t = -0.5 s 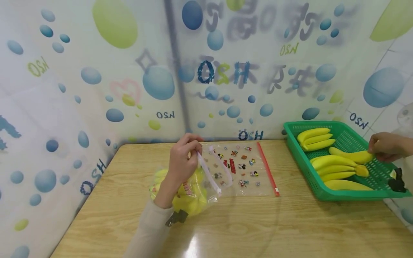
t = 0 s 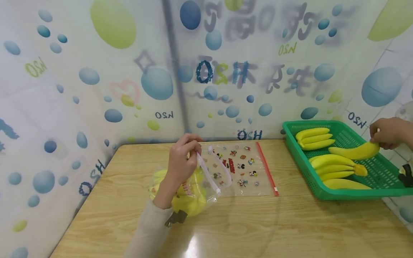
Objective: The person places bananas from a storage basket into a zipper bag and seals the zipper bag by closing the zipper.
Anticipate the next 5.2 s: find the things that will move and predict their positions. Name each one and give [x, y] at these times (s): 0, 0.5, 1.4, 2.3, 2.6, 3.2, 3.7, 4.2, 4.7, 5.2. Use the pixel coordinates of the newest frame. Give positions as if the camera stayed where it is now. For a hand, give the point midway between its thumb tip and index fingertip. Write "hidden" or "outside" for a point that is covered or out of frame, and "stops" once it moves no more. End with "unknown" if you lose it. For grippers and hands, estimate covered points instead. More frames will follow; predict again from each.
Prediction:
single yellow banana: hidden [334, 140] [248, 153] [211, 154] [206, 154] [199, 158] [197, 162] hidden hidden hidden
left hand: [192, 151] [191, 150] [190, 150] [188, 149] [187, 149] [190, 149] [191, 149] [191, 150] [187, 147] [171, 145]

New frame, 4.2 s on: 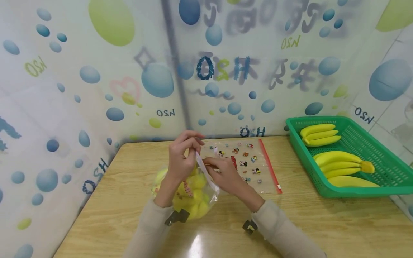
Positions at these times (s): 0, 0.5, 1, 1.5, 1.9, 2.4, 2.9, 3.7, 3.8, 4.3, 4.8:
clear bag of bananas with pink zipper: [192, 188] [191, 186] [194, 184] [220, 184] [228, 188] [232, 189] [234, 187] [239, 189] [239, 188] [238, 187] [238, 183]
left hand: [192, 148] [187, 145] [171, 143] [192, 166] [230, 152] [241, 145] [234, 146] [239, 149] [238, 149] [225, 149] [230, 150]
right hand: [198, 165] [213, 180] [219, 163] [242, 145] [247, 146] [248, 144] [257, 143] [245, 149] [246, 149] [255, 148] [245, 149]

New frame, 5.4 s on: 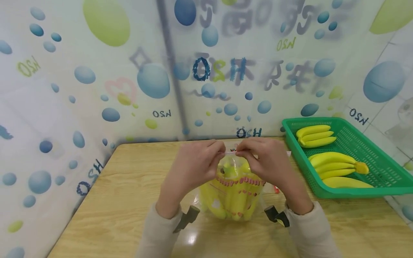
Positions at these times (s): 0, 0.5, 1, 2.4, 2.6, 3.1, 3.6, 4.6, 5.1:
clear bag of bananas with pink zipper: [231, 186] [234, 186] [236, 187] [238, 189] [238, 189] [236, 190] [234, 188] [223, 183] [182, 156]
left hand: [218, 154] [209, 153] [214, 153] [209, 157] [211, 172] [213, 180] [210, 179] [199, 170] [155, 150]
right hand: [234, 152] [241, 152] [233, 152] [236, 152] [234, 153] [240, 145] [267, 157] [236, 180] [201, 163]

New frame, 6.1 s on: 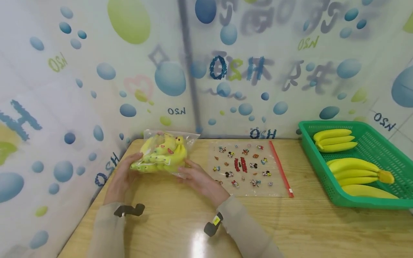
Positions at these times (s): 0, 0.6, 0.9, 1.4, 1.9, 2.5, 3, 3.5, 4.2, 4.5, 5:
cartoon-printed clear bag with red zipper: [248, 168] [248, 168] [248, 168] [248, 168] [248, 168] [248, 168] [248, 168] [249, 168] [241, 166] [238, 165] [235, 170]
left hand: [137, 153] [132, 156] [130, 150] [135, 141] [171, 141] [239, 155] [281, 171] [280, 175] [269, 164] [266, 163] [260, 170]
right hand: [178, 164] [177, 168] [180, 165] [184, 161] [216, 144] [285, 137] [307, 140] [309, 140] [292, 144] [268, 153] [255, 164]

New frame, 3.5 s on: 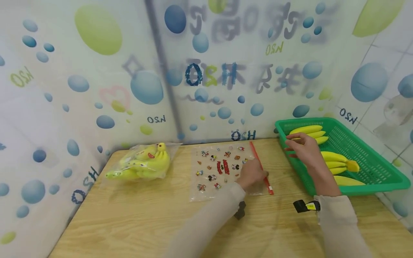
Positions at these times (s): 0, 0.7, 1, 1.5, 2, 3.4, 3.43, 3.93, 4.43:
cartoon-printed clear bag with red zipper: [230, 169] [221, 168] [217, 167] [215, 172] [220, 173] [208, 185] [208, 185] [211, 189] [211, 190]
left hand: [261, 174] [249, 164] [244, 163] [239, 170] [219, 159] [193, 160] [193, 160] [205, 164] [208, 161]
right hand: [283, 138] [268, 143] [246, 153] [235, 165] [236, 165] [235, 173] [235, 173] [231, 174] [233, 165]

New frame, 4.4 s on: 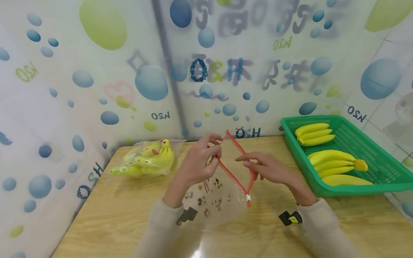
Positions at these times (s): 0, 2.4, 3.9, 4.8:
large banana bunch with orange stem: [335, 163] hidden [257, 155] [226, 175]
left hand: [213, 158] [215, 156] [215, 156] [215, 147]

